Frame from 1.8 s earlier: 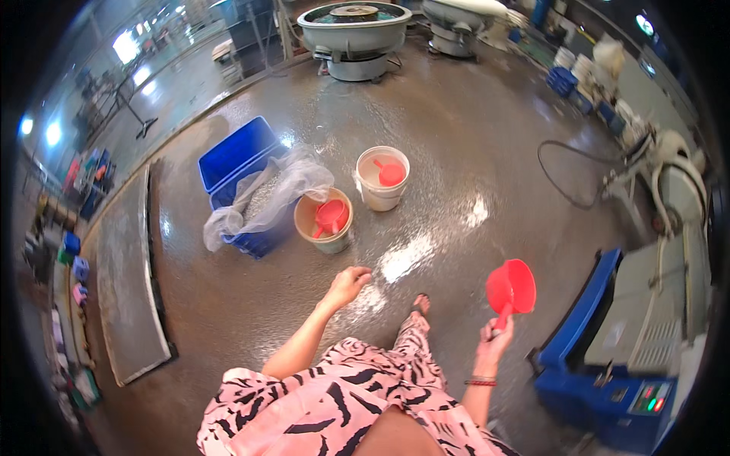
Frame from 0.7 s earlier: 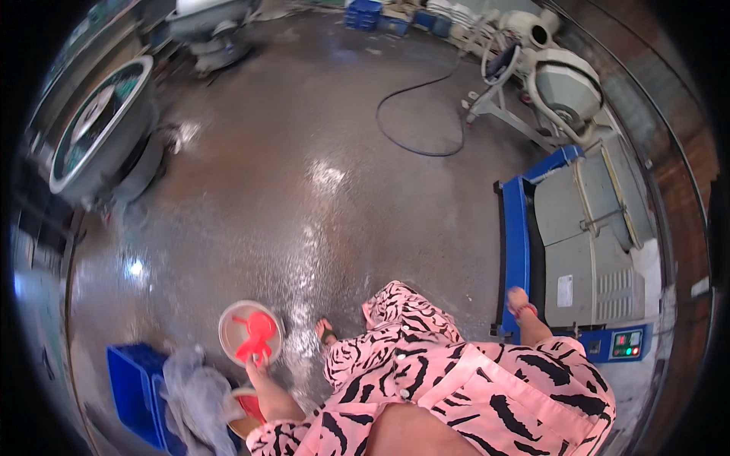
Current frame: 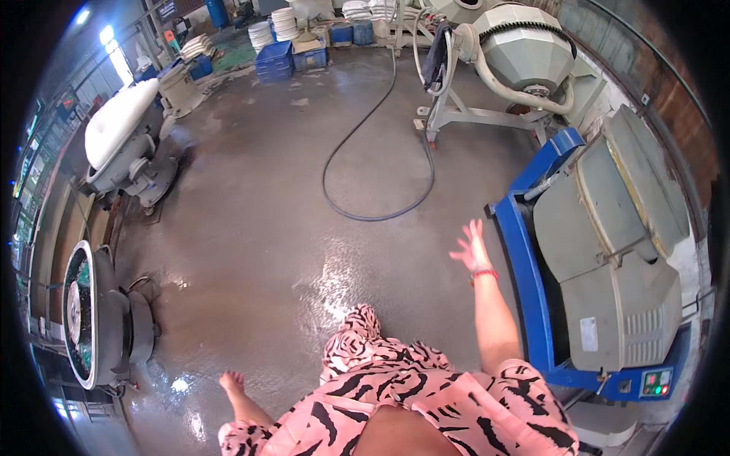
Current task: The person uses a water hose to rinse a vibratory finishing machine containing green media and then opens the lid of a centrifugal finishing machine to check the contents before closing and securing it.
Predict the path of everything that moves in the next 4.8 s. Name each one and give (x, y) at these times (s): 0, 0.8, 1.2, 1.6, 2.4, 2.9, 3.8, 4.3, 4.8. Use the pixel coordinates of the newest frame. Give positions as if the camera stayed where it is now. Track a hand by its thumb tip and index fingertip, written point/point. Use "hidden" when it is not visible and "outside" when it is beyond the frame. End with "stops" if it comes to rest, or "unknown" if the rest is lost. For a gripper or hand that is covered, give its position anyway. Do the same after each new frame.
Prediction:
black water hose with blue valve: (332, 203) (332, 203) (332, 203) (374, 67) outside (276, 34) (148, 146) (114, 195) (102, 197)
left hand: (225, 371)/(227, 370) (431, 98)/(434, 90) (327, 123)/(327, 123) (314, 107)/(316, 110) (427, 76)/(434, 79) (419, 175)/(429, 184) (90, 168)/(82, 178) (77, 228)/(77, 232) (82, 233)/(88, 245)
right hand: (473, 221)/(477, 221) (478, 32)/(476, 35) (437, 24)/(437, 25) (423, 56)/(425, 59) outside (236, 16)/(238, 19) (160, 141)/(160, 139) (119, 180)/(118, 178) (91, 209)/(91, 208)

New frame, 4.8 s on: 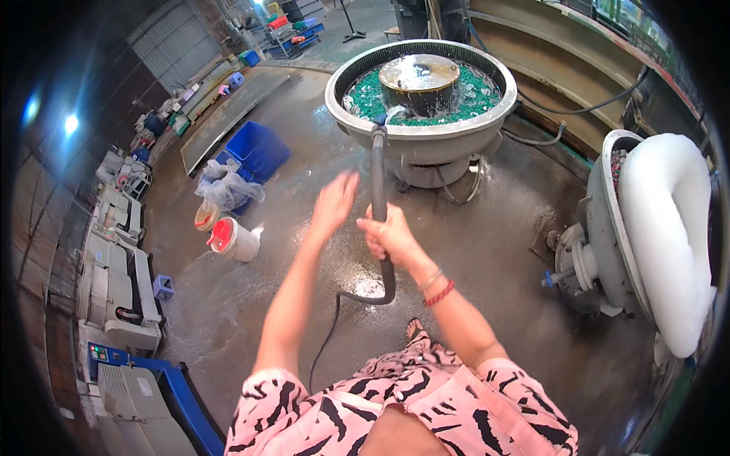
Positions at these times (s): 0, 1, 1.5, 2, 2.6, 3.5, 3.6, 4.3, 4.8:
black water hose with blue valve: (384, 256) (384, 201) (410, 194) (417, 192) stops
left hand: (356, 177)/(353, 182) (397, 205)/(397, 218) (420, 198)/(419, 213) stops
right hand: (360, 222)/(372, 219) (360, 157)/(371, 156) (387, 150)/(398, 148) (394, 147)/(405, 147) stops

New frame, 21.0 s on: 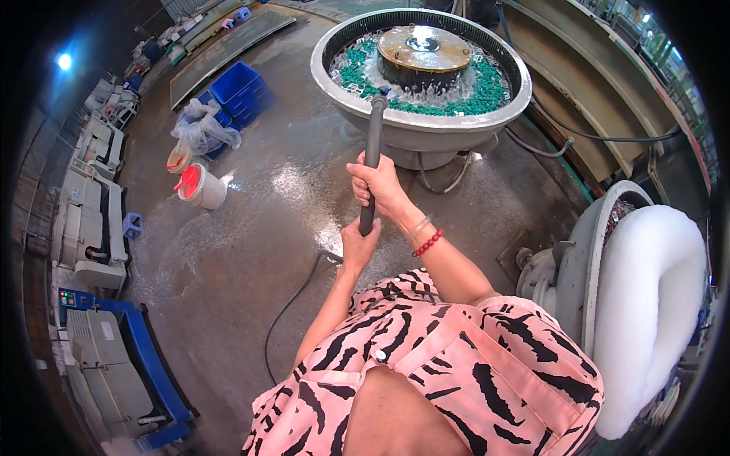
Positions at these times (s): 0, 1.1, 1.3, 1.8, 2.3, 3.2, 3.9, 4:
black water hose with blue valve: (367, 218) (372, 217) (364, 209) (331, 207) (304, 211) (347, 239) (259, 376) (257, 380)
left hand: (378, 220)/(372, 234) (386, 213)/(379, 224) (377, 212)/(372, 224) (348, 226)/(344, 239) (328, 241)/(326, 251) (358, 263)/(358, 275) (281, 376)/(285, 386) (278, 381)/(283, 391)
right hand: (348, 166)/(362, 165) (351, 173)/(365, 171) (352, 168)/(357, 171) (389, 102)/(394, 77) (361, 92)/(351, 78) (375, 104)/(384, 105) (435, 300)/(436, 293) (432, 301)/(433, 294)

